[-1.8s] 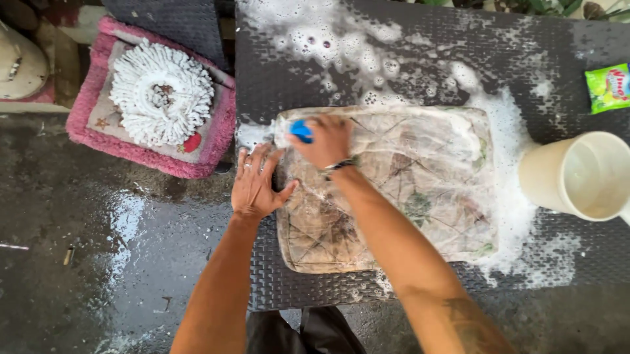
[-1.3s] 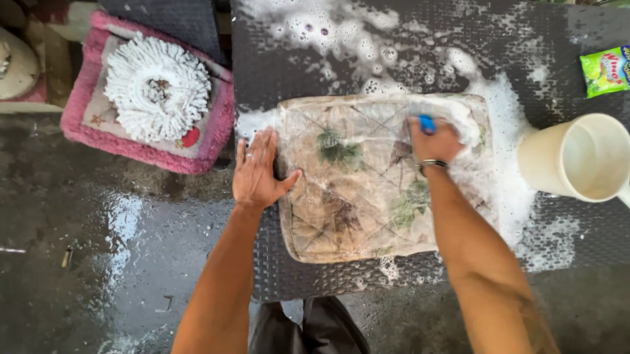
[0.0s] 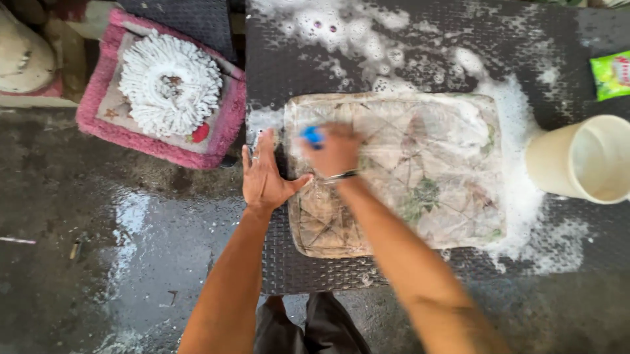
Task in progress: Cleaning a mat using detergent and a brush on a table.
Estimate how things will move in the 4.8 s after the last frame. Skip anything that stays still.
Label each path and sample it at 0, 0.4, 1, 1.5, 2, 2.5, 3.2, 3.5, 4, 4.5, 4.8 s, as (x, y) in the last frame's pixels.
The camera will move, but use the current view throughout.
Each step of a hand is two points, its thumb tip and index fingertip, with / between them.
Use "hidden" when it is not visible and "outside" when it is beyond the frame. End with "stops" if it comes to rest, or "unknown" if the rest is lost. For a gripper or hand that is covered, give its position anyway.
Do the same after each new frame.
blue scrub brush: (314, 137) (344, 140) (321, 147) (394, 149) (345, 147) (349, 147) (296, 149) (335, 133) (403, 130) (294, 106) (420, 106)
left hand: (311, 180)/(268, 130) (309, 180)/(272, 135) (285, 175)/(268, 138) (292, 179)/(288, 148) (285, 173)/(279, 146) (299, 180)/(287, 146) (298, 175)/(270, 137) (302, 172)/(277, 135) (310, 161)/(278, 130) (308, 161)/(281, 129) (303, 152)/(284, 121)
right hand: (300, 142)/(317, 134) (328, 147)/(346, 145) (311, 149)/(326, 144) (378, 151)/(392, 153) (333, 150)/(349, 144) (334, 152)/(352, 152) (281, 155)/(297, 146) (315, 137)/(332, 139) (390, 128)/(407, 128) (282, 110)/(299, 107) (404, 100)/(424, 108)

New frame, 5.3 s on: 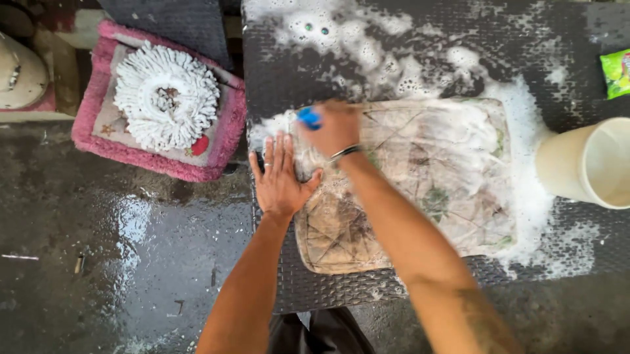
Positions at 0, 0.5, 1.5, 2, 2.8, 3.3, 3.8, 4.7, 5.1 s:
blue scrub brush: (310, 119) (486, 114) (424, 156) (376, 163) (498, 164) (298, 203) (495, 181) (396, 185) (466, 179)
left hand: (320, 169)/(287, 135) (323, 171)/(290, 137) (307, 180)/(295, 144) (299, 166)/(303, 143) (305, 177)/(300, 143) (294, 175)/(294, 155) (301, 207)/(297, 172) (303, 217)/(300, 183) (295, 209)/(294, 178)
right hand: (297, 122)/(313, 119) (459, 112)/(480, 116) (409, 156)/(420, 155) (361, 164)/(375, 162) (480, 158)/(498, 172) (282, 217)/(296, 197) (475, 175)/(495, 186) (377, 190)/(393, 187) (450, 175)/(469, 178)

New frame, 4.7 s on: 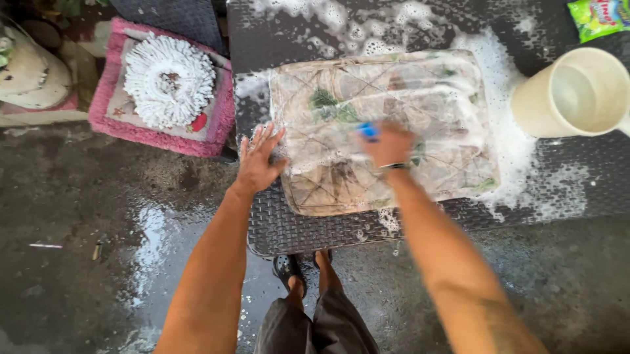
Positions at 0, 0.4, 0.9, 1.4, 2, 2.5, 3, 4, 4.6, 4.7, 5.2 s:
blue scrub brush: (369, 131) (436, 124) (285, 147) (455, 116) (283, 156) (422, 146) (277, 183) (284, 198) (430, 171) (392, 178) (328, 199)
left hand: (287, 161)/(282, 130) (280, 156)/(278, 128) (271, 144)/(274, 128) (279, 150)/(278, 128) (273, 150)/(273, 130) (281, 160)/(286, 142) (276, 158)/(281, 148) (285, 174)/(283, 156) (293, 196)/(289, 167) stops
right hand: (352, 136)/(368, 134) (420, 122)/(439, 124) (274, 157)/(288, 144) (441, 113)/(461, 119) (273, 163)/(288, 154) (410, 143)/(427, 145) (260, 195)/(269, 166) (270, 208)/(282, 191) (414, 169)/(433, 170) (377, 180)/(395, 178) (312, 209)/(326, 197)

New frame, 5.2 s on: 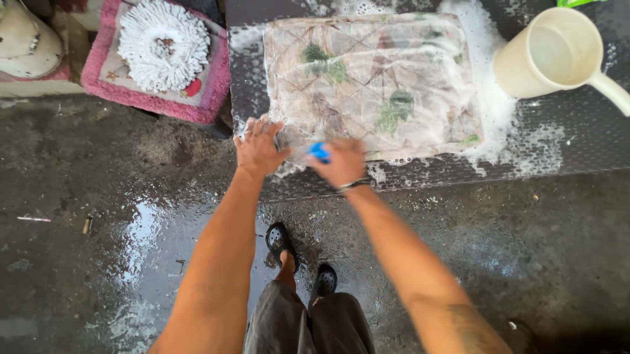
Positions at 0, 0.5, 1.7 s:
blue scrub brush: (321, 152) (421, 123) (387, 123)
right hand: (306, 161)/(319, 151) (409, 120)/(428, 123) (375, 120)/(386, 123)

